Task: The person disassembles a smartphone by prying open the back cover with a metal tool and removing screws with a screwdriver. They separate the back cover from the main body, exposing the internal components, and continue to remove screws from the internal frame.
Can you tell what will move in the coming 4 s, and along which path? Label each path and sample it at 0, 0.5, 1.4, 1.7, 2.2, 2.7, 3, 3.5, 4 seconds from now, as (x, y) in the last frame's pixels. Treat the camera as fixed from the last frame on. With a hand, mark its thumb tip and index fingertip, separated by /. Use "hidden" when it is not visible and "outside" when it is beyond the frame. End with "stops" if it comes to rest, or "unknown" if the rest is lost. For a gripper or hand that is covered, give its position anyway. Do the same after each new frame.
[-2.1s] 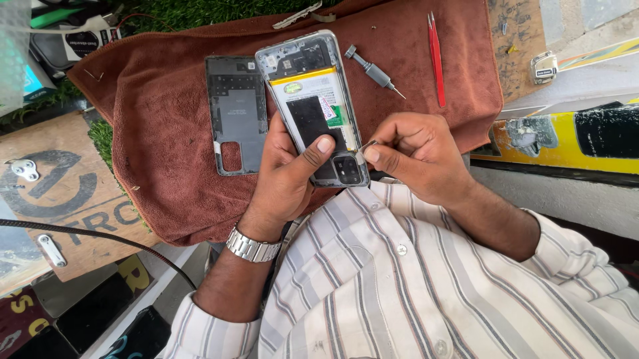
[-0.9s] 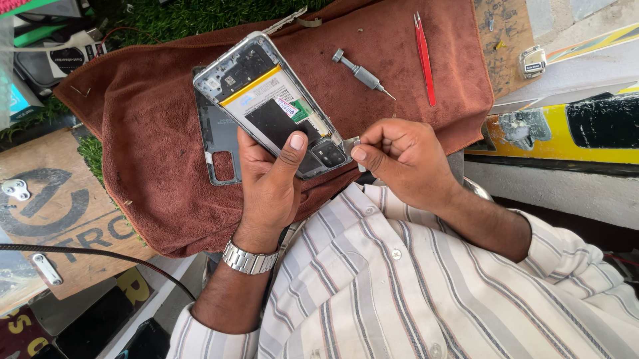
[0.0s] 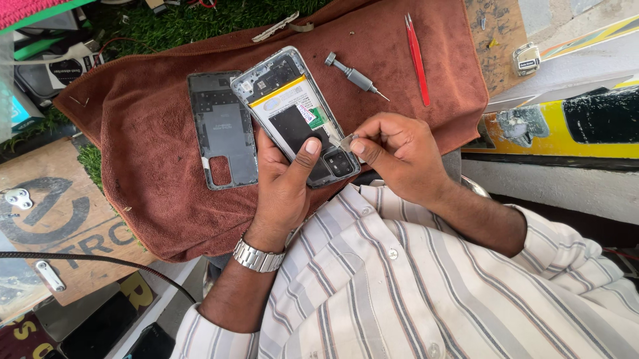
opened smartphone body: (295, 117) (281, 117) (303, 118) (316, 127) (383, 106) (321, 147) (323, 147) (319, 127) (319, 127)
dark grey phone back cover: (224, 130) (224, 130) (224, 130) (224, 130) (224, 130) (224, 130) (224, 130) (224, 130) (230, 105)
small flat metal pry tool: (348, 143) (357, 130) (382, 80) (390, 61) stops
grey precision screwdriver: (355, 76) (355, 76) (355, 76) (355, 76) (355, 76) (355, 76) (353, 74) (388, 56) (364, 88)
small silvery phone part: hidden hidden (306, 125) (294, 126) (263, 117) (233, 108) (215, 103) stops
left hand: (314, 141)/(296, 113) (303, 133)/(268, 95) (297, 132)/(304, 134) (283, 132)/(296, 132) (225, 150)/(210, 152) (268, 158)/(236, 116) (314, 188)/(291, 122) (256, 125)/(197, 92) (249, 134)/(200, 78)
right hand: (355, 147)/(356, 146) (368, 128)/(366, 129) (386, 82)/(381, 76) (379, 78)/(388, 43) (423, 74)/(421, 66) (346, 137)/(342, 108) (351, 94)/(355, 68) (376, 65)/(425, 15) (344, 99)/(369, 79)

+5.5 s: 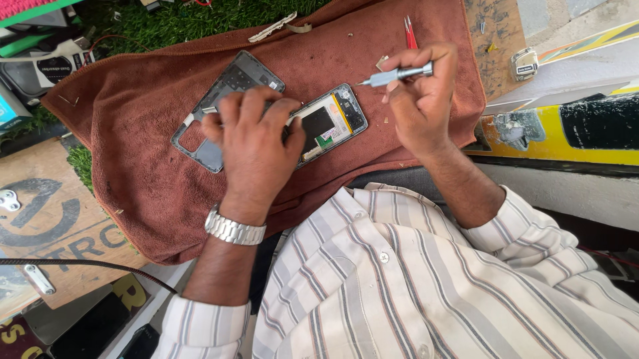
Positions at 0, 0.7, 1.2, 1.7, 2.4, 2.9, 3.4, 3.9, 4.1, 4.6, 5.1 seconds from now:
opened smartphone body: (318, 126) (318, 126) (318, 126) (318, 126) (318, 126) (318, 126) (306, 125) (307, 125) (309, 124) (311, 121) (333, 129)
grey precision screwdriver: (397, 75) (399, 75) (391, 62) (380, 72) (371, 70) (351, 79) (348, 71) (359, 67) (362, 66) (406, 78) (410, 84)
left hand: (298, 125)/(294, 109) (333, 92)/(326, 79) (337, 93)/(328, 81) (283, 104)/(271, 99) (225, 123)/(210, 113) (229, 119)/(213, 115) (337, 128)/(324, 112) (340, 129)/(327, 117) (340, 128)/(328, 114) (338, 86)/(336, 83) (340, 82)/(337, 77)
right hand: (398, 82)/(418, 63) (386, 85)/(419, 55) (379, 76)/(428, 34) (367, 83)/(402, 46) (357, 82)/(377, 61) (354, 88)/(362, 74) (352, 76)/(351, 61) (372, 74)/(359, 52) (354, 75)/(368, 58) (399, 75)/(409, 58) (394, 100)/(428, 52)

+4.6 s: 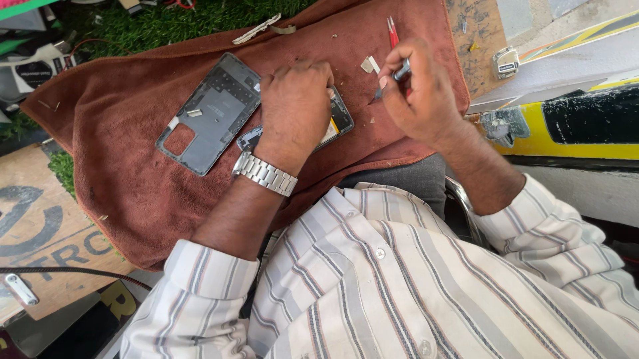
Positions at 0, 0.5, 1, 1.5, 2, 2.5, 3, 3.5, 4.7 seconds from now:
opened smartphone body: (300, 125) (322, 132) stops
grey precision screwdriver: (392, 80) (396, 86) (383, 79) (362, 95) (346, 94) (342, 92) (357, 91) (375, 91) (362, 91)
left hand: (325, 89)/(323, 86) (327, 85)/(325, 80) (338, 94)/(325, 71) (331, 93)/(328, 78) (282, 69)/(280, 61) (197, 126)/(186, 106) (312, 122)/(309, 104) (339, 99)/(336, 92) (344, 109)/(338, 87)
right hand: (386, 77)/(395, 60) (381, 101)/(413, 54) (357, 94)/(406, 49) (352, 106)/(367, 83) (361, 99)/(346, 84) (361, 104)/(344, 77) (378, 102)/(367, 84) (378, 97)/(385, 81) (347, 99)/(361, 83)

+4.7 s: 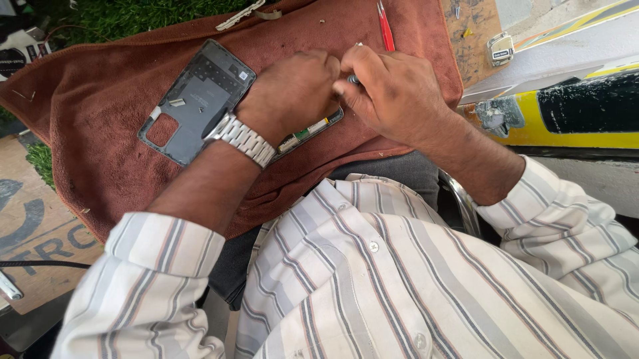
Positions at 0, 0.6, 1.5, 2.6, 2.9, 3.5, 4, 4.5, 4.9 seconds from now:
opened smartphone body: (305, 128) (305, 128) (305, 128) (305, 128) (305, 128) (305, 128) (270, 118) stops
grey precision screwdriver: (352, 79) (349, 90) (372, 92) (380, 93) (368, 97) (354, 100) (348, 103) (391, 85) (386, 90)
left hand: (335, 99)/(329, 76) (192, 114)/(183, 98) (326, 108)/(328, 101) (270, 78)/(262, 77) (172, 105)/(153, 102) (190, 107)/(178, 96) (329, 123)/(324, 106) (340, 109)/(337, 101) (341, 107)/(332, 102)
right hand: (338, 87)/(351, 71) (364, 98)/(347, 72) (370, 96)/(385, 80) (377, 97)/(392, 85) (364, 98)/(375, 86) (342, 109)/(351, 94) (354, 110)/(354, 97) (401, 93)/(405, 75) (397, 97)/(398, 81)

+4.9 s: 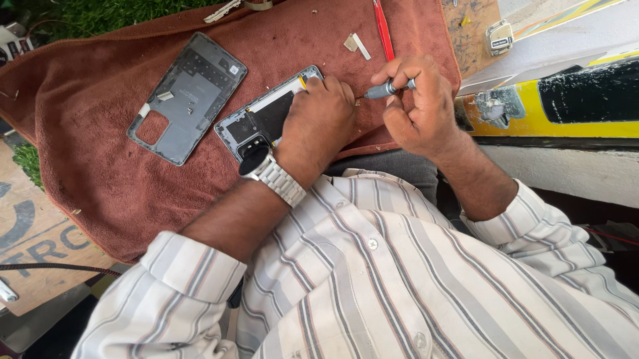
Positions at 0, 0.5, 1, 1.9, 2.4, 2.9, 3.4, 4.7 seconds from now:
grey precision screwdriver: (386, 90) (385, 91) (383, 96) (341, 108) (340, 111) (329, 115) (338, 110) (389, 90)
left hand: (340, 106)/(331, 101) (339, 104)/(334, 97) (341, 100)/(335, 91) (159, 119)/(145, 100) (184, 108)/(161, 100) (301, 124)/(295, 107) (320, 123)/(313, 102) (334, 106)/(332, 103)
right hand: (397, 97)/(398, 81) (396, 99)/(398, 80) (385, 105)/(394, 87) (341, 113)/(353, 108) (331, 122)/(351, 112) (340, 119)/(335, 112) (363, 117)/(345, 106) (403, 102)/(402, 81)

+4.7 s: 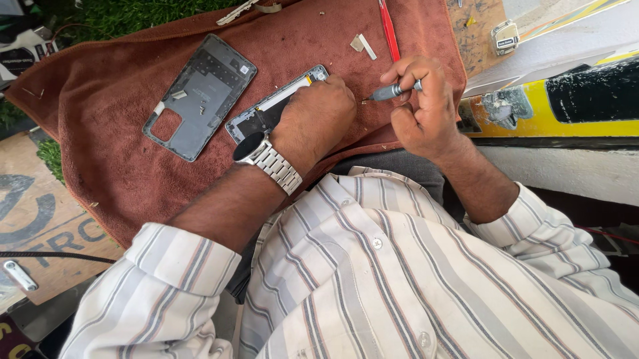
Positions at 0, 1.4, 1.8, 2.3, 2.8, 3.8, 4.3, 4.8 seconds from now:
opened smartphone body: (278, 113) (273, 108) (269, 109) (264, 113) (263, 118) (334, 108) (322, 109) (321, 111)
grey precision screwdriver: (391, 91) (395, 89) (394, 90) (393, 91) (391, 85) (392, 70) (334, 78) (318, 88)
left hand: (337, 107)/(335, 104) (324, 106)/(323, 99) (326, 103)/(323, 98) (329, 106)/(327, 106) (325, 101)/(325, 103) (207, 111)/(192, 102) (307, 154)/(272, 94) (308, 154)/(275, 89)
right hand: (406, 102)/(404, 82) (403, 95)/(408, 77) (401, 98)/(405, 78) (400, 98)/(405, 78) (396, 94)/(404, 73) (382, 123)/(369, 52) (332, 82)/(350, 66) (310, 104)/(324, 85)

